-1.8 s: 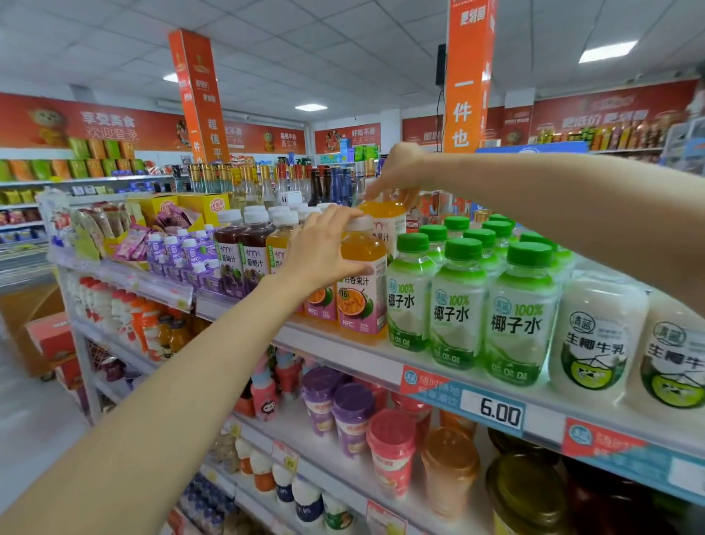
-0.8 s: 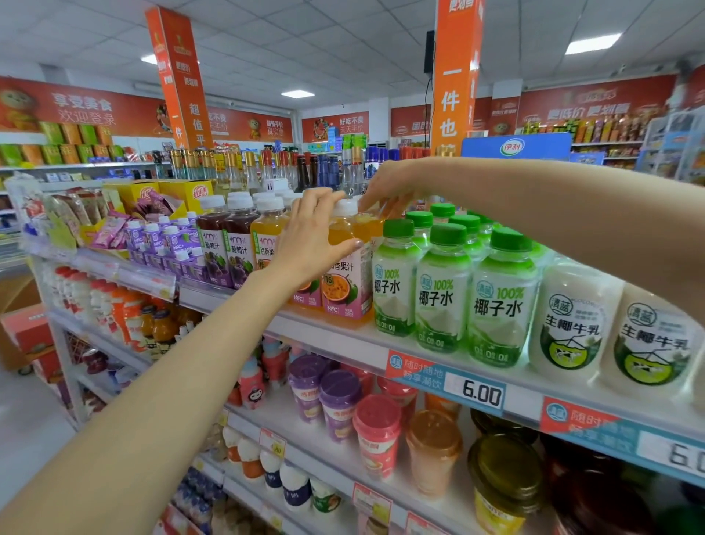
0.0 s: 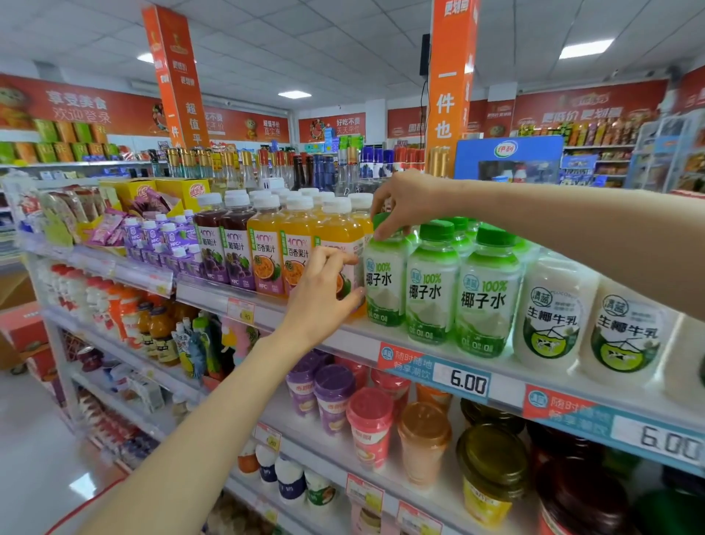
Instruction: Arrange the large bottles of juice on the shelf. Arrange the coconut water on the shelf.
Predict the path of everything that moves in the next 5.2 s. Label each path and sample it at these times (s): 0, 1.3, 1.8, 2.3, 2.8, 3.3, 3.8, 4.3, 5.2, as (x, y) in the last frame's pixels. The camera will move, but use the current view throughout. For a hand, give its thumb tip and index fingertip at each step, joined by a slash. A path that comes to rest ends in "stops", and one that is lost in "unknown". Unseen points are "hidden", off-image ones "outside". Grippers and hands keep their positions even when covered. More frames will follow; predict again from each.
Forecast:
green-capped coconut water bottle: (387, 272) (303, 348) (336, 368) (337, 394) (301, 378) (293, 369) (277, 351) (271, 362) (318, 332)
left hand: (364, 285)/(357, 258) (341, 398)/(307, 351) (322, 377)/(316, 370) (328, 317)/(325, 308) (295, 290)/(279, 301) (260, 312)/(265, 301) (243, 295)/(235, 313) (237, 314)/(238, 326) (299, 303)/(283, 250)
right hand: (371, 236)/(373, 220) (294, 337)/(310, 291) (317, 377)/(320, 349) (333, 400)/(316, 376) (290, 392)/(296, 354) (317, 366)/(286, 369) (308, 380)/(301, 338) (305, 382)/(296, 341) (291, 319)/(303, 269)

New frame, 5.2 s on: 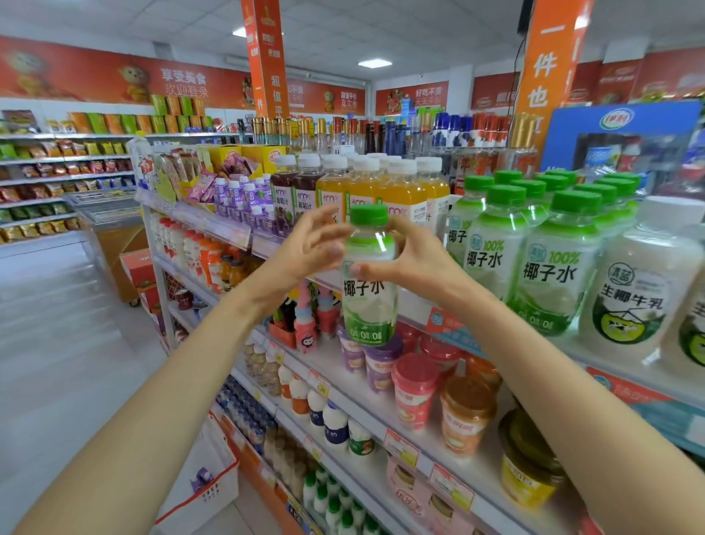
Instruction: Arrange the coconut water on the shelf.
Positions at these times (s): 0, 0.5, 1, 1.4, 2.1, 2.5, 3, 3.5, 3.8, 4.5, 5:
green-capped coconut water bottle: (369, 277) (401, 208) (442, 214) (439, 238) stops
green-capped coconut water bottle: (465, 223) (465, 223) (465, 223) (465, 223) (473, 207) (478, 88) (407, 118) (358, 248) (352, 284) (343, 370) (338, 385)
left hand: (354, 247)/(346, 205) (412, 244)/(395, 210) (401, 239)/(386, 196) (398, 240)/(390, 204) (429, 233)/(431, 205) (435, 195)/(420, 163) (435, 169)/(378, 130) (390, 273)/(355, 244) (386, 316)/(349, 278) (323, 321)/(321, 325) (323, 325)/(319, 323)
right hand: (346, 267)/(362, 225) (395, 154)/(415, 163) (427, 182)/(452, 178) (432, 205)/(455, 201) (463, 199)/(455, 187) (477, 34)/(472, 14) (402, 66)/(396, 49) (360, 226)/(371, 204) (351, 292)/(357, 276) (345, 384)/(335, 353) (334, 404)/(335, 354)

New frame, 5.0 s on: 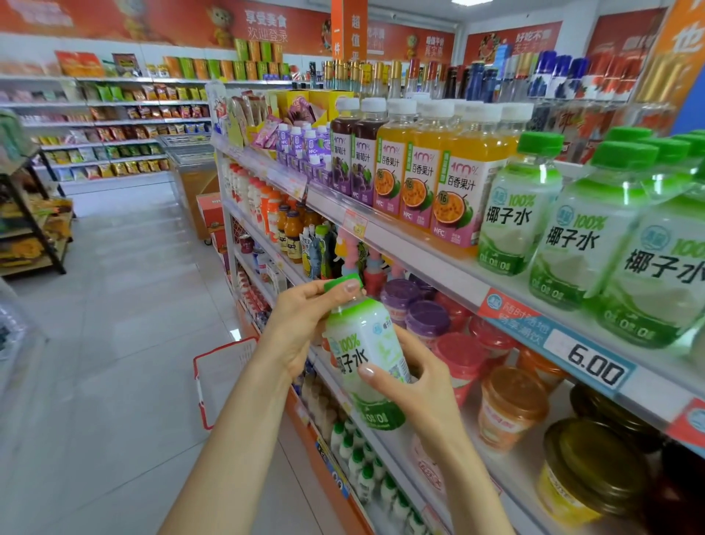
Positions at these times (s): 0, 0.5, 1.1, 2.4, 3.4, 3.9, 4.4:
green-capped coconut water bottle: (366, 355) (377, 351) (345, 325) (361, 300) (400, 215) (499, 164) (582, 122)
left hand: (360, 288)/(357, 285) (356, 282)/(368, 288) (354, 253)/(349, 258) (365, 297)/(349, 272) (432, 219)/(386, 167) (476, 181)/(470, 129) (525, 189)/(539, 110)
right hand: (358, 374)/(369, 321) (396, 342)/(351, 336) (365, 339)/(362, 311) (353, 331)/(385, 306) (407, 164)/(414, 158) unknown

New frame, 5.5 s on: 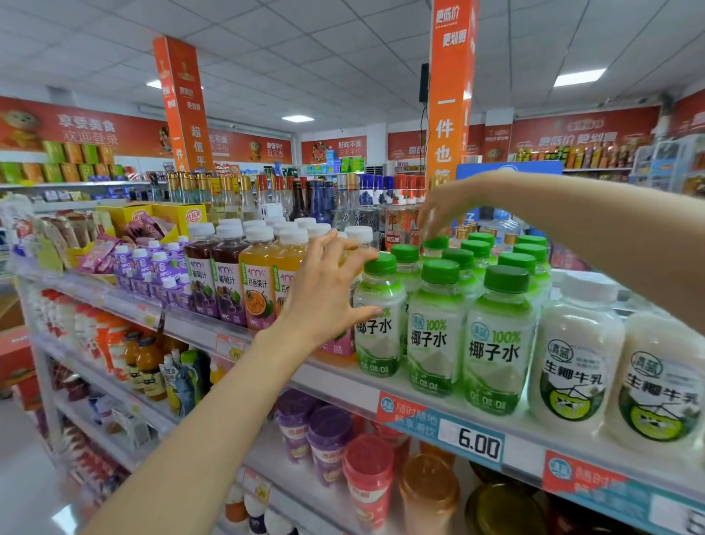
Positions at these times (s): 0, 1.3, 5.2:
green-capped coconut water bottle: (435, 248) hidden (198, 457)

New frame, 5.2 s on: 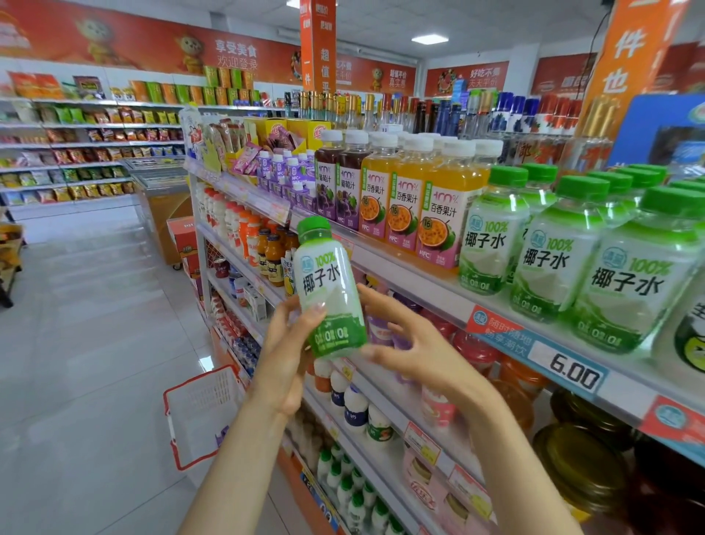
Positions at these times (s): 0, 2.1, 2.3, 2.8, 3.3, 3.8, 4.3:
green-capped coconut water bottle: (328, 289) hidden (565, 182) stops
green-capped coconut water bottle: (557, 250) (557, 250) (557, 250) (557, 250) (557, 251) (520, 224) (429, 254)
left hand: (333, 307)/(322, 294) (502, 216)/(513, 158) (501, 216)/(513, 159) (499, 200)/(497, 162) (524, 270)/(517, 228) (547, 235)/(507, 190) (449, 252)/(429, 233)

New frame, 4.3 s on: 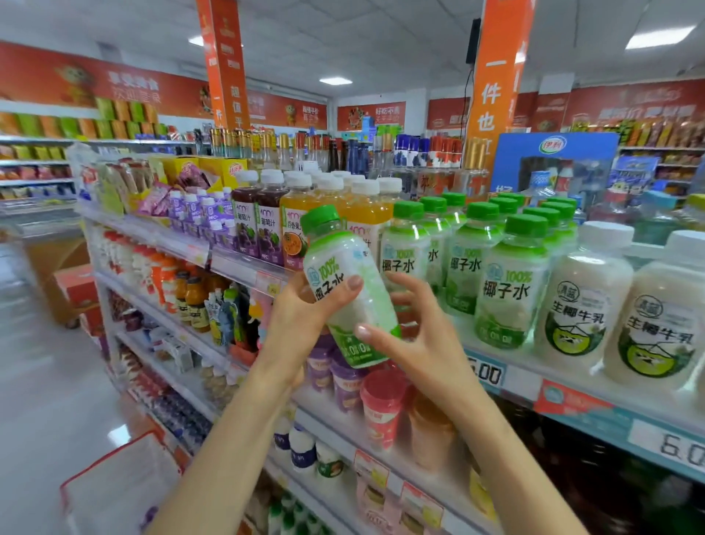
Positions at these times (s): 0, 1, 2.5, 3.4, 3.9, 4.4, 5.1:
green-capped coconut water bottle: (347, 287) (332, 312) (310, 325) (408, 245) (450, 264) stops
green-capped coconut water bottle: (471, 260) (471, 260) (471, 260) (471, 260) (471, 260) (471, 260) (484, 219)
left hand: (363, 284)/(345, 266) (339, 290)/(327, 290) (346, 336)/(293, 293) (327, 311)/(338, 305) (354, 299)/(366, 296) (380, 297)/(389, 295) (428, 229)/(430, 213)
right hand: (350, 331)/(379, 275) (389, 334)/(335, 369) (304, 286)/(315, 280) (394, 193)/(406, 192) (438, 224)/(443, 209) (453, 180)/(452, 177) (478, 201)/(465, 190)

